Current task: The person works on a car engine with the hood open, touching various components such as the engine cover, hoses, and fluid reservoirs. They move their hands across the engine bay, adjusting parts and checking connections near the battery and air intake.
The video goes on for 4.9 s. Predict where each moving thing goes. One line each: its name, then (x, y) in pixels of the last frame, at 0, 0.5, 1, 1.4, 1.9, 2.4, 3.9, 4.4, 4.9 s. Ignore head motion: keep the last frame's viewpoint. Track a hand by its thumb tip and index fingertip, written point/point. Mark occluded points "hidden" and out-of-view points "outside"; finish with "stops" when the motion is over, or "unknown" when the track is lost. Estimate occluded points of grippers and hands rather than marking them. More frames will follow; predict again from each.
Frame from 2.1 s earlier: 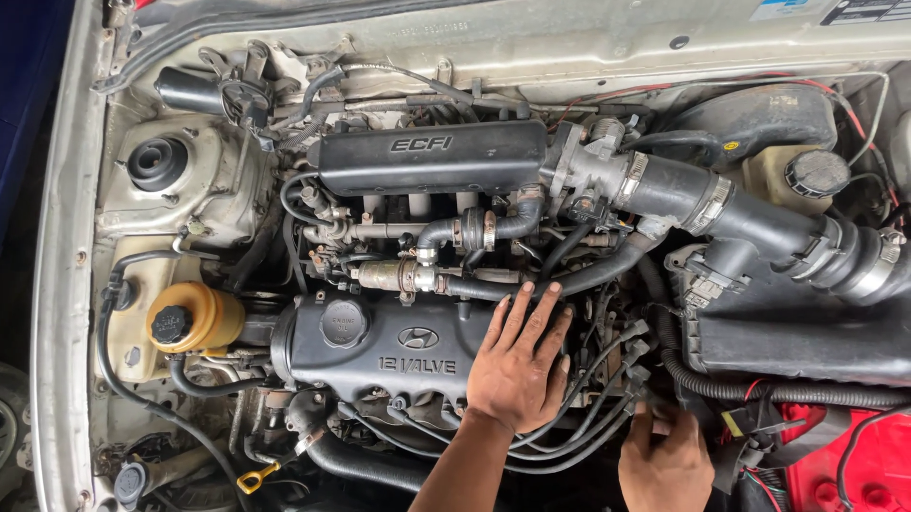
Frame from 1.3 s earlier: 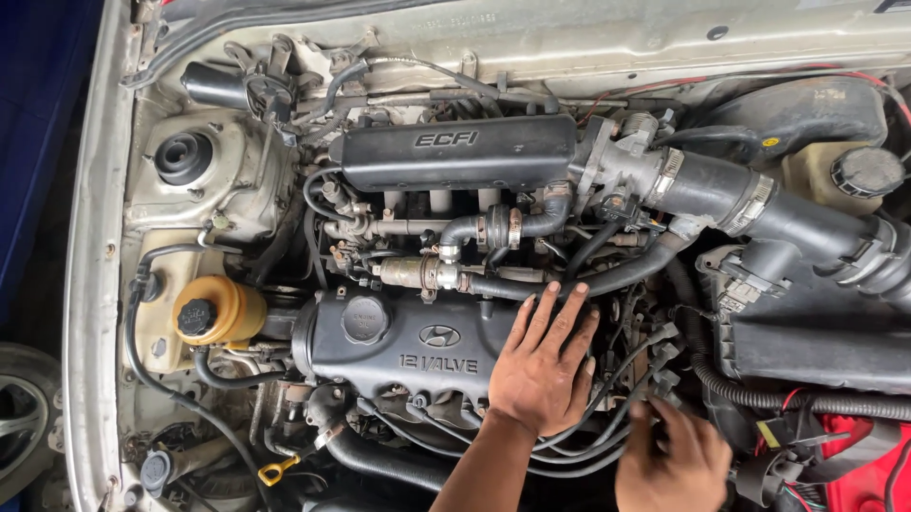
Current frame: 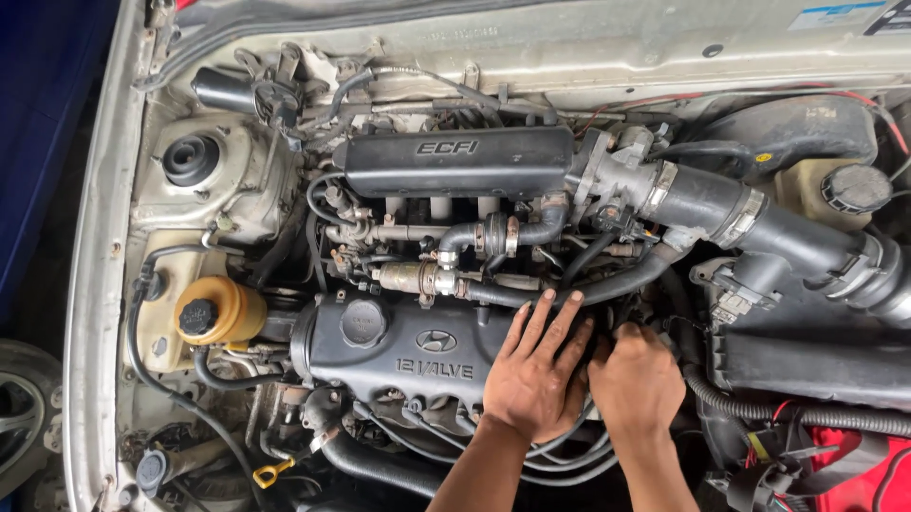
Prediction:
left hand: (583, 376)/(590, 319) (589, 370)/(595, 318) (592, 373)/(598, 322) (589, 377)/(593, 326) (592, 377)/(596, 330) (747, 454)/(731, 460) outside/(765, 450) (807, 471)/(781, 433) outside/(846, 422)
right hand: (600, 368)/(619, 360) (630, 334)/(634, 308) (630, 353)/(628, 330) (908, 435)/outside outside outside outside outside outside

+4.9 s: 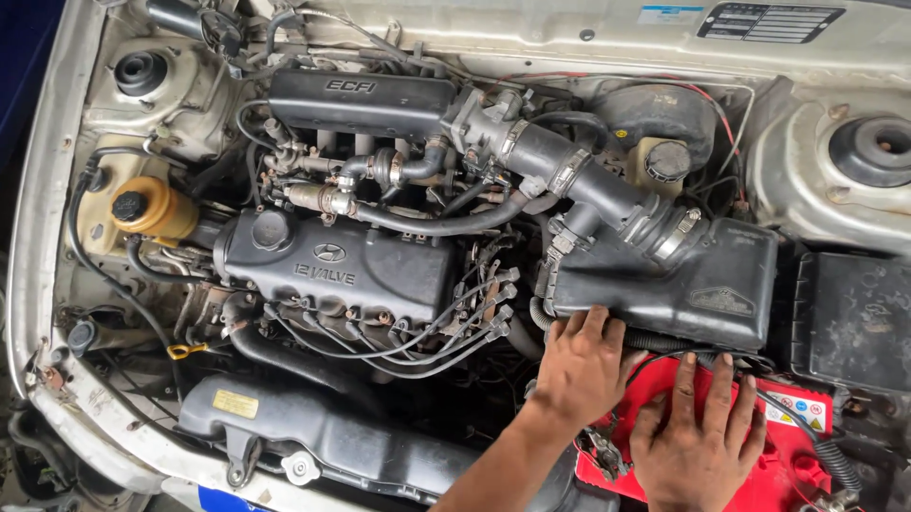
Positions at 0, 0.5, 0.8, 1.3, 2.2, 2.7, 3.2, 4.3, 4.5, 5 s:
left hand: (640, 353)/(615, 327) (634, 353)/(620, 329) (663, 397)/(621, 383) (703, 421)/(709, 392) (786, 442)/(769, 395) (783, 441)/(769, 395) (791, 443)/(774, 393) (763, 431)/(758, 378) (815, 412)/(802, 371) (844, 280)/(813, 206)
right hand: (666, 396)/(690, 354) (672, 399)/(696, 353) (680, 403)/(727, 371) (730, 418)/(765, 390) (831, 476)/(863, 480) (903, 483)/(894, 447) (890, 463)/(870, 440) (786, 372)/(781, 364) (802, 386)/(784, 359) (809, 207)/(811, 207)

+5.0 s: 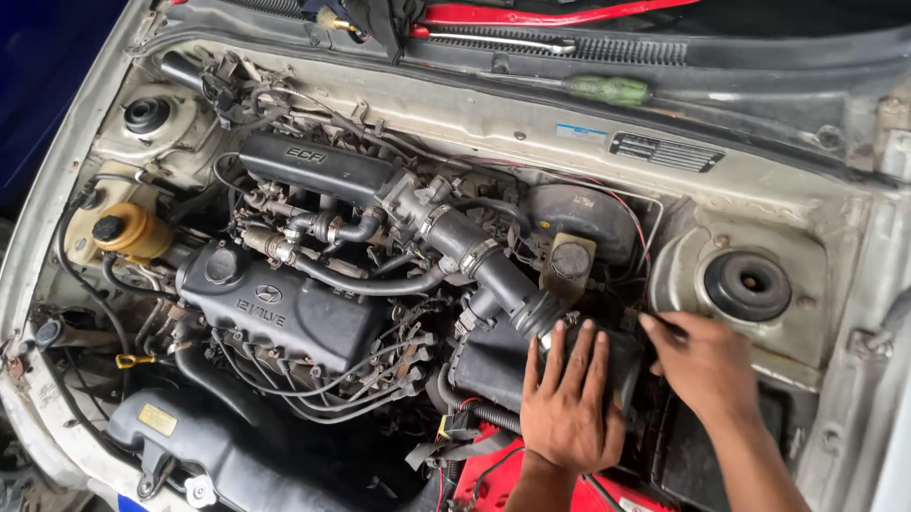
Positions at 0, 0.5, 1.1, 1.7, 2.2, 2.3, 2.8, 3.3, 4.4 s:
left hand: (619, 405)/(606, 334) (612, 372)/(609, 323) (598, 347)/(603, 325) (596, 341)/(600, 326) (603, 344)/(603, 330) (602, 344)/(603, 331) (602, 344)/(598, 331) (571, 341)/(580, 327) (517, 208)/(520, 218)
right hand: (645, 328)/(655, 326) (616, 308)/(647, 312) (612, 277)/(609, 285) (616, 261)/(609, 258) (643, 230)/(642, 233) (651, 234)/(640, 235) (572, 238)/(589, 226) (629, 309)/(624, 319) (624, 309)/(622, 327)

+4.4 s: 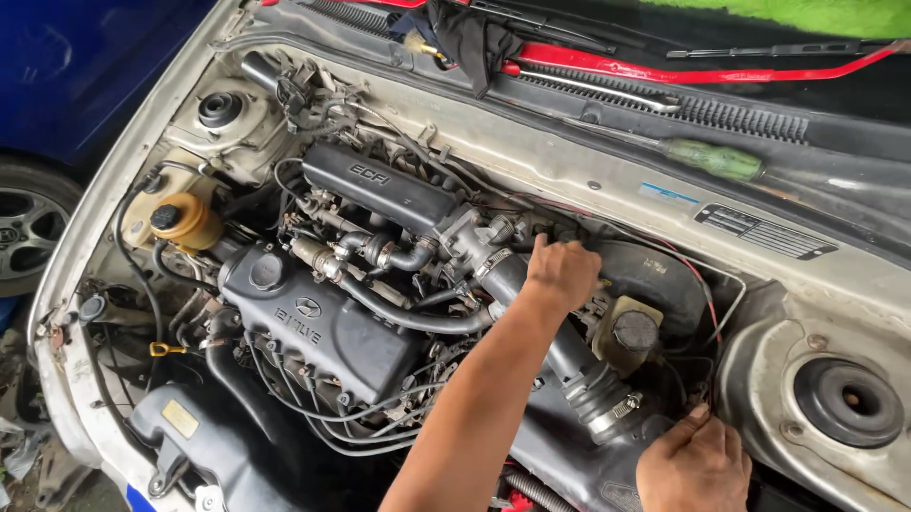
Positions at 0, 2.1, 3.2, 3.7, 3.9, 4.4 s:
dark rag with small brush: (458, 38) (458, 38) (485, 54) (519, 70) (523, 74) (532, 71)
chrome socket wrench: (594, 88) (594, 88) (594, 88) (594, 88) (594, 88) (621, 115)
left hand: (589, 272)/(588, 280) (424, 160)/(425, 136) (424, 168)/(431, 163) stops

